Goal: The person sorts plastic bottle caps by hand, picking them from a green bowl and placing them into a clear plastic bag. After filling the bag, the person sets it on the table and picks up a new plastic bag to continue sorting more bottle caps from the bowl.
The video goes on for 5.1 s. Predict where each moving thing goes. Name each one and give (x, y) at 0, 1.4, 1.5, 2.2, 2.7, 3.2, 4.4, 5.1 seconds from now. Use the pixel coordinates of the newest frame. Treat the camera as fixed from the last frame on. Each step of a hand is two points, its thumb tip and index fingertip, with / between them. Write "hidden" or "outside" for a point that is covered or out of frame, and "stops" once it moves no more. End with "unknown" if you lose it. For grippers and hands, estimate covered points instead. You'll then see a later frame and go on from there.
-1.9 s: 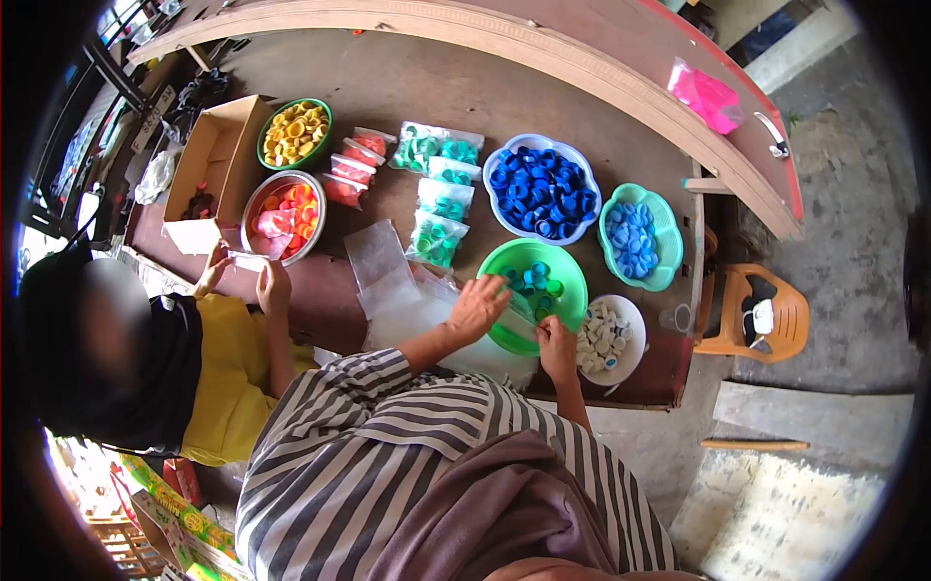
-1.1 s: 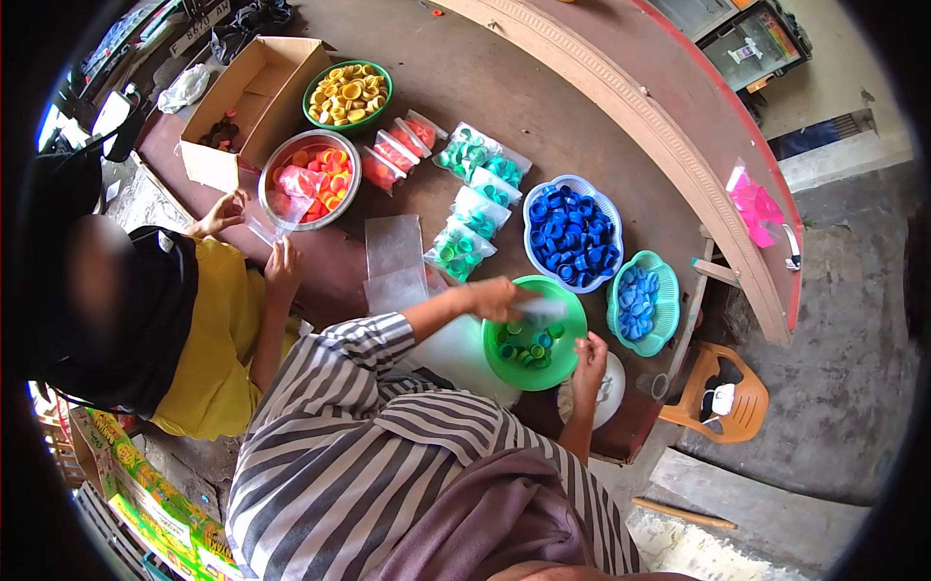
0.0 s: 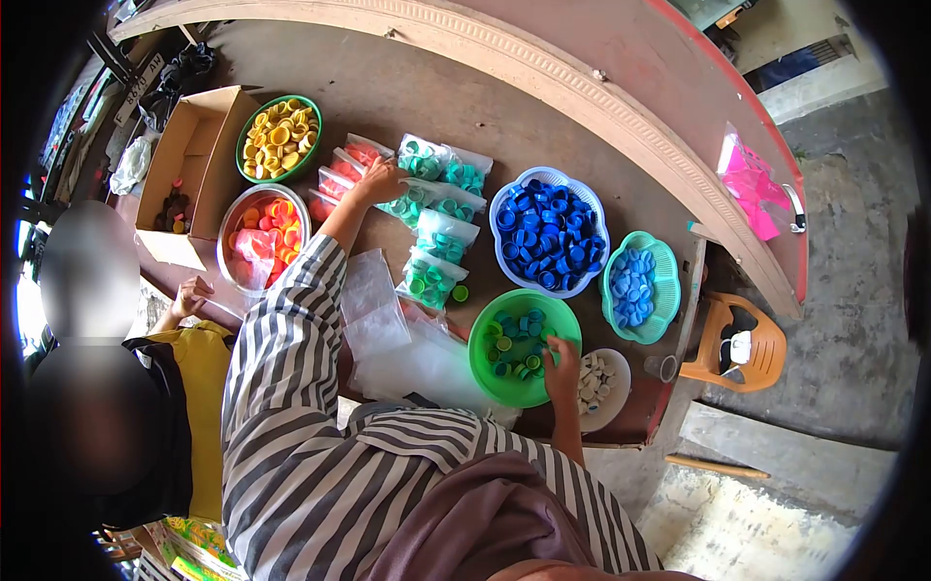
clear plastic bag: (371, 295) (371, 295) (371, 295) (371, 295) (380, 287) (495, 359) (473, 345) (475, 348)
lime green bottle cap: (460, 293) hidden hidden (509, 336) hidden hidden hidden hidden
left hand: (404, 189)/(405, 185) (362, 279)/(361, 268) (359, 287)/(357, 274) (355, 300)/(335, 290) (374, 282)/(360, 255) (472, 363)/(482, 329) (499, 385)/(509, 371) (499, 383)/(503, 377)
right hand: (545, 352)/(550, 337) (462, 298)/(462, 294) (460, 308)/(464, 295) (503, 344)/(517, 327) (529, 370)/(539, 357) (519, 389)/(526, 364) (524, 386)/(526, 387) (525, 389)/(530, 381)

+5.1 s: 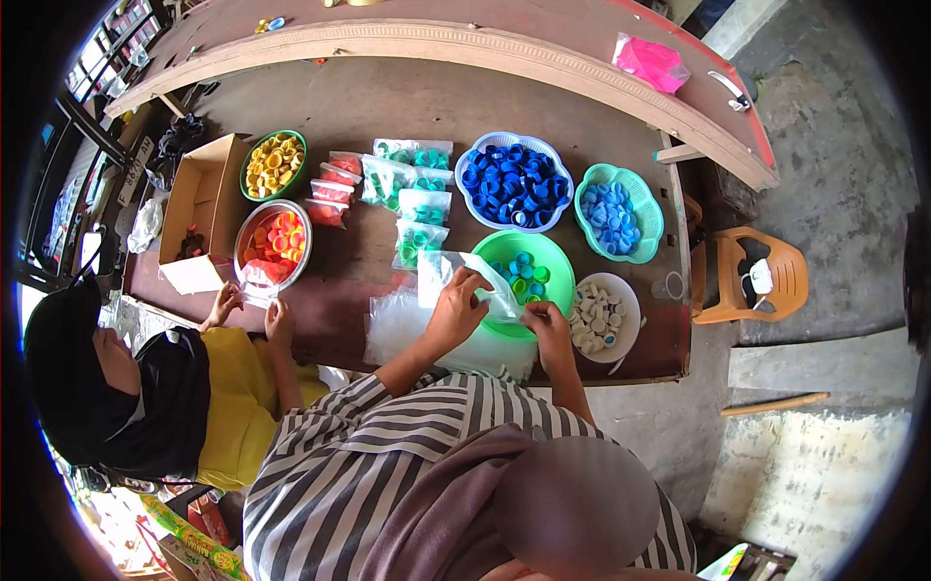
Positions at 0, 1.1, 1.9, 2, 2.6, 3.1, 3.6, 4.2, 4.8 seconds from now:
clear plastic bag: (463, 283) (474, 284) (478, 295) (478, 295) (462, 317) (427, 263) (427, 285) (434, 285) (458, 281)
left hand: (487, 301)/(488, 293) (487, 306)/(484, 298) (506, 326)/(519, 268) (505, 326)/(519, 271) (488, 336)/(501, 291) (433, 285)/(420, 234) (447, 302)/(438, 254) (450, 298)/(442, 253) (470, 300)/(461, 252)
right hand: (522, 316)/(525, 308) (528, 317)/(537, 314) (528, 321)/(522, 304) (531, 322)/(526, 308) (502, 335)/(507, 311) (524, 296)/(525, 286) (525, 293)/(525, 277) (500, 288)/(504, 280) (480, 292)/(476, 278)

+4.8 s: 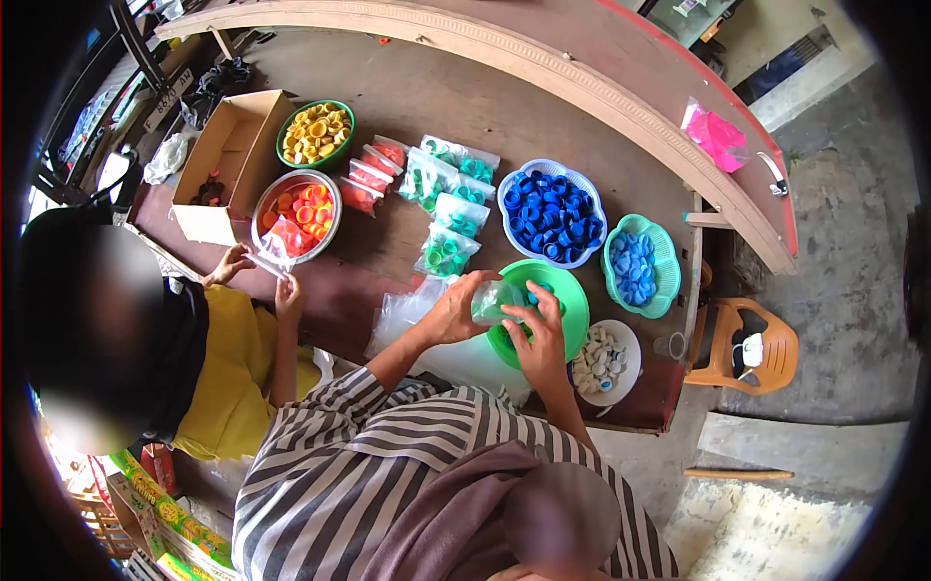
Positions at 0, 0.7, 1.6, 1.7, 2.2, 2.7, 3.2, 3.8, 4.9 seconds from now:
clear plastic bag: (487, 302) (486, 331) (478, 286) (478, 280) (475, 278) (486, 313) (480, 300) (483, 318) (456, 255)
left hand: (494, 323)/(498, 275) (486, 335)/(485, 308) (458, 282)/(474, 269) (456, 274)/(472, 260) (454, 267)/(478, 251) (473, 312)/(496, 289) (462, 309)/(485, 276) (508, 343)/(524, 307) (431, 264)/(450, 224)
right hand: (509, 319)/(509, 305) (512, 344)/(513, 321) (545, 317)/(552, 300) (543, 318)/(551, 300) (541, 320)/(552, 305) (516, 331)/(540, 313) (551, 345)/(548, 341) (558, 337)/(561, 334) (545, 331)/(547, 323)

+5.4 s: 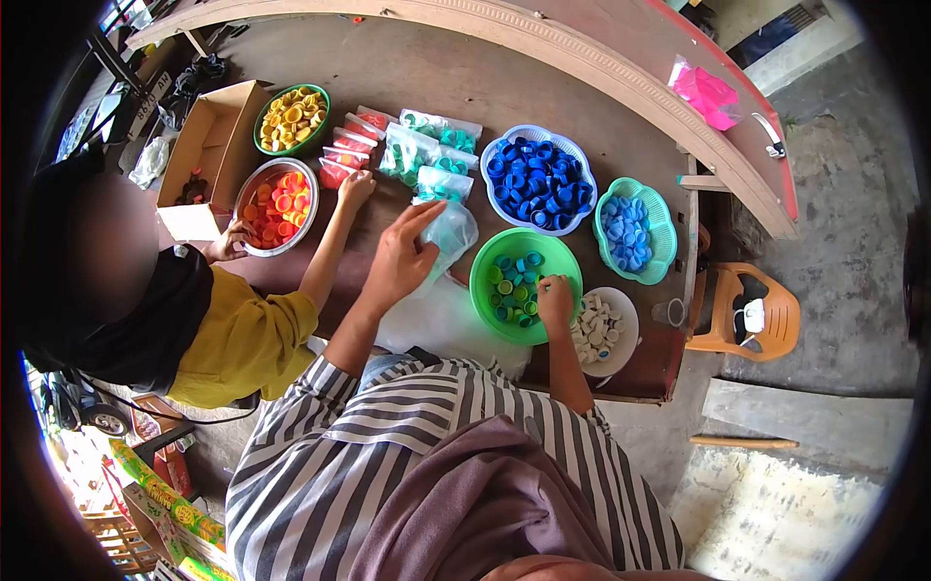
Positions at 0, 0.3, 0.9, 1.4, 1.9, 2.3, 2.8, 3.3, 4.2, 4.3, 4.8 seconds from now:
clear plastic bag: (448, 237) (489, 279) (436, 253) (433, 285) (440, 278) (460, 265) (480, 256) (478, 250) (455, 263) (452, 267) (465, 278)
lime green bottle cap: hidden hidden hidden hidden hidden hidden hidden hidden (507, 291) (515, 291) (553, 299)
left hand: (429, 246)/(446, 204) (482, 294)/(498, 251) (407, 259)/(433, 216) (471, 306)/(493, 271) (464, 293)/(489, 261) (445, 275)/(470, 239) (453, 268)/(481, 225) (459, 255)/(484, 213) (436, 273)/(461, 230) (436, 280)/(457, 236) (447, 284)/(467, 237)
right hand: (542, 285)/(546, 285) (548, 297)/(552, 294) (529, 299)/(531, 290) (519, 292)/(531, 277) (525, 280)/(533, 271) (518, 270)/(522, 257) (524, 274)/(521, 267) (530, 273)/(535, 270) (503, 299)/(511, 283) (508, 299)/(516, 282) (557, 297)/(550, 288)

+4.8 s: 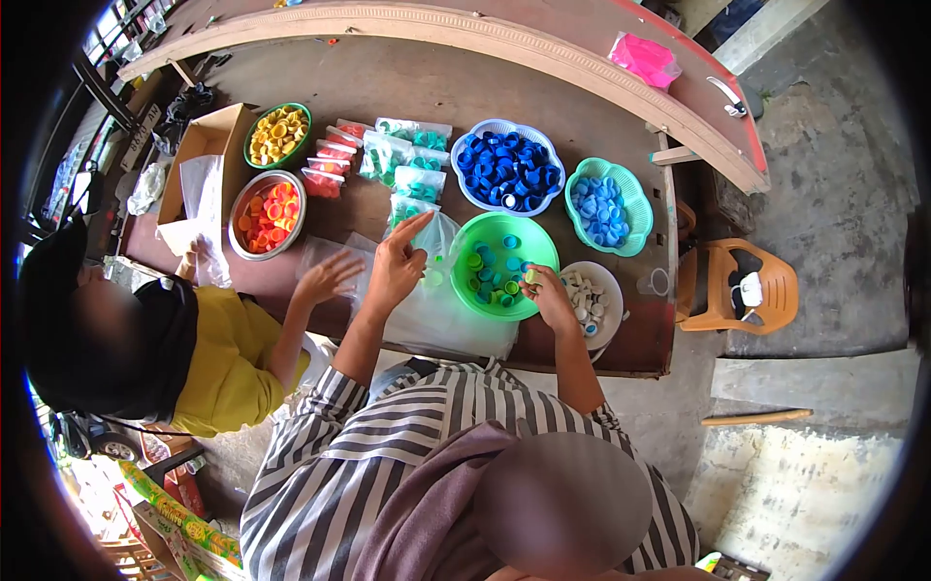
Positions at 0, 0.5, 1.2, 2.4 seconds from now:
clear plastic bag: (435, 251) (437, 288) (432, 281) (430, 265)
left hand: (419, 258)/(433, 213) (475, 326)/(496, 297) (465, 322)/(484, 291) (453, 278)/(466, 243)
right hand: (533, 273)/(527, 266) (537, 268)/(530, 267) (488, 254)/(494, 249) (486, 270)/(488, 263)

